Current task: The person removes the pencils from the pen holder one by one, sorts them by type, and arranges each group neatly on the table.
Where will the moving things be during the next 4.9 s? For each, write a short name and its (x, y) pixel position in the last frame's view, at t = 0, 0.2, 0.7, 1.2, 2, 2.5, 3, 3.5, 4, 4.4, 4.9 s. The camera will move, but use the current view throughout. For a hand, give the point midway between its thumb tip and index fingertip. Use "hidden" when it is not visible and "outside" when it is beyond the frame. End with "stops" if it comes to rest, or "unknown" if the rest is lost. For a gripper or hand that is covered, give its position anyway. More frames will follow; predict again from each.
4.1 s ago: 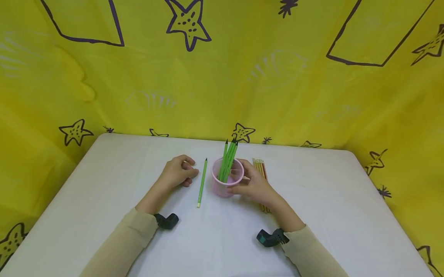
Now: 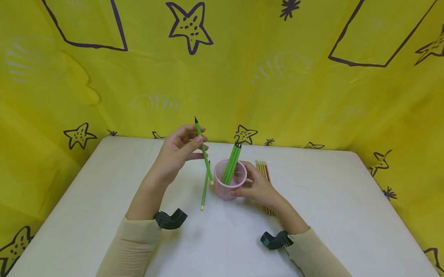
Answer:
green pencil: (204, 151) (200, 153) (196, 157) (194, 160) (193, 165) (193, 173) (196, 178) (198, 181) (200, 183) (203, 186) (203, 186)
left hand: (207, 137) (205, 138) (202, 141) (200, 144) (201, 151) (201, 160) (204, 163) (206, 166) (206, 167) (205, 165) (210, 161)

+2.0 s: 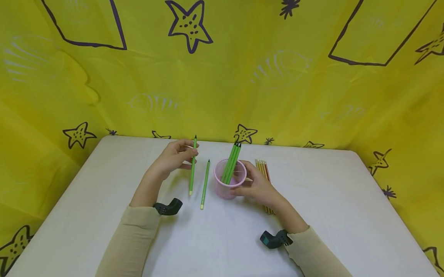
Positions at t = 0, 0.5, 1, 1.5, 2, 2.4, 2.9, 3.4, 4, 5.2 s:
green pencil: (193, 165) (193, 172) (195, 177) (198, 181) (200, 182) (203, 185) stops
green pencil: (228, 162) (228, 162) (228, 162) (228, 162) (228, 162) (228, 162) (228, 162) (228, 162) (229, 163) (213, 149)
left hand: (200, 150) (201, 159) (203, 162) (205, 165) (206, 166) (205, 164) (210, 160) (222, 154) (236, 164) (216, 143)

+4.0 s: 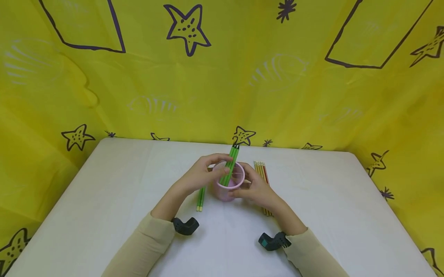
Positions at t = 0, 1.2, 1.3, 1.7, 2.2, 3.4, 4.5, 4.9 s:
green pencil: (228, 165) (212, 151) (211, 150) (206, 148) (198, 143) (186, 145) (191, 164) (191, 171)
left hand: (234, 165) (214, 144) (213, 143) (206, 138) (197, 131) (187, 133) (197, 150) (200, 158)

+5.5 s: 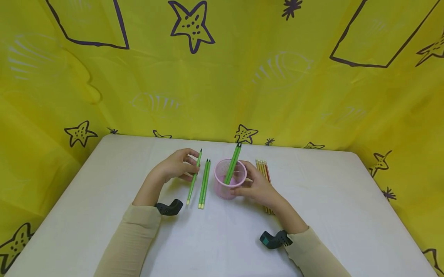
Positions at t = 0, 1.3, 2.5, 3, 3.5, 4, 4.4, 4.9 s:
green pencil: (195, 176) (199, 182) (201, 185) stops
left hand: (203, 164) (202, 168) (213, 154) (218, 151) (223, 153) (233, 165) (234, 167) (230, 159)

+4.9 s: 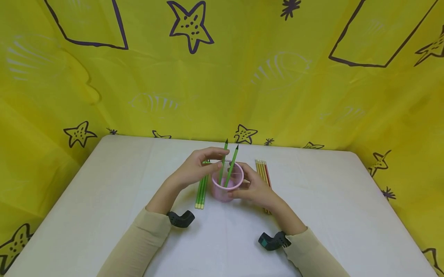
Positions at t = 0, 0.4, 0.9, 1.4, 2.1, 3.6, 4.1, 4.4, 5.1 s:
green pencil: (224, 162) (219, 158) (215, 153) (211, 151) (202, 147) (194, 167) (193, 173) (192, 174) (192, 179)
left hand: (229, 159) (225, 154) (220, 147) (212, 142) (203, 134) (202, 153) (201, 159) (201, 161) (201, 165)

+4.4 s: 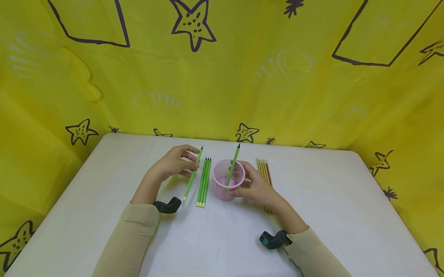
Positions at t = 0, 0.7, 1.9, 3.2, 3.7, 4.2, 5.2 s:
green pencil: (194, 173) (194, 177) (199, 183) stops
green pencil: (234, 164) (234, 164) (234, 164) (234, 164) (234, 164) (232, 166) (198, 150)
left hand: (202, 160) (202, 164) (203, 158) (220, 143) (234, 150) (240, 151) (192, 132)

